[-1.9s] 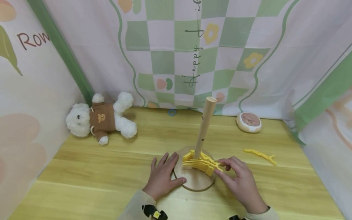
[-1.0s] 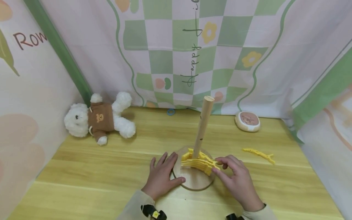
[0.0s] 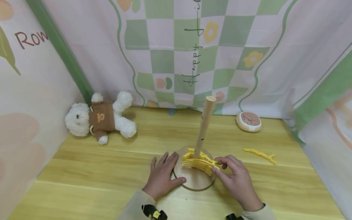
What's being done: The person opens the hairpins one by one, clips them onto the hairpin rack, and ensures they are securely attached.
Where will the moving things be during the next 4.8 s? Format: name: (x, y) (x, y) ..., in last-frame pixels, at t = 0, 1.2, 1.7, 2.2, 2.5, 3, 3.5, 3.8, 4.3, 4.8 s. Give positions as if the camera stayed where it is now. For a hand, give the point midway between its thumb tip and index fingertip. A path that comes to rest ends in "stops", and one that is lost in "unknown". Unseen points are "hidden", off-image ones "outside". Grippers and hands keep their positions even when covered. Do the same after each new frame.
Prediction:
right hand: (220, 166) (218, 164) (218, 164) (216, 163) (216, 161) (223, 159) (244, 153) (254, 152) (265, 153) (269, 155)

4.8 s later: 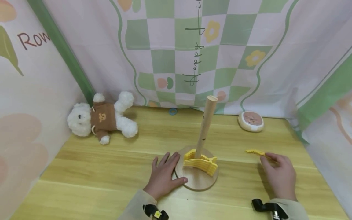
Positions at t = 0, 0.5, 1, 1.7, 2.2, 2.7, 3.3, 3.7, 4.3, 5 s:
yellow hair clip: (263, 154) (261, 151) (257, 153) (257, 145) (241, 148) (230, 151) (221, 153) (217, 156) (213, 157) (209, 157)
right hand: (272, 155) (279, 157) (275, 159) (274, 153) (259, 156) (248, 161) (242, 163) (238, 165) (234, 167) (230, 165)

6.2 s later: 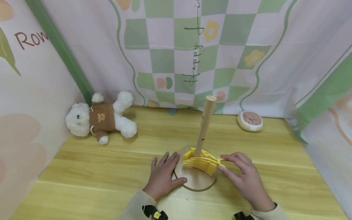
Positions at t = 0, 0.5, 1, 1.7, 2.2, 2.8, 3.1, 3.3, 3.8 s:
right hand: (228, 163) (227, 162) (226, 162) (225, 161) (223, 161) (221, 161) stops

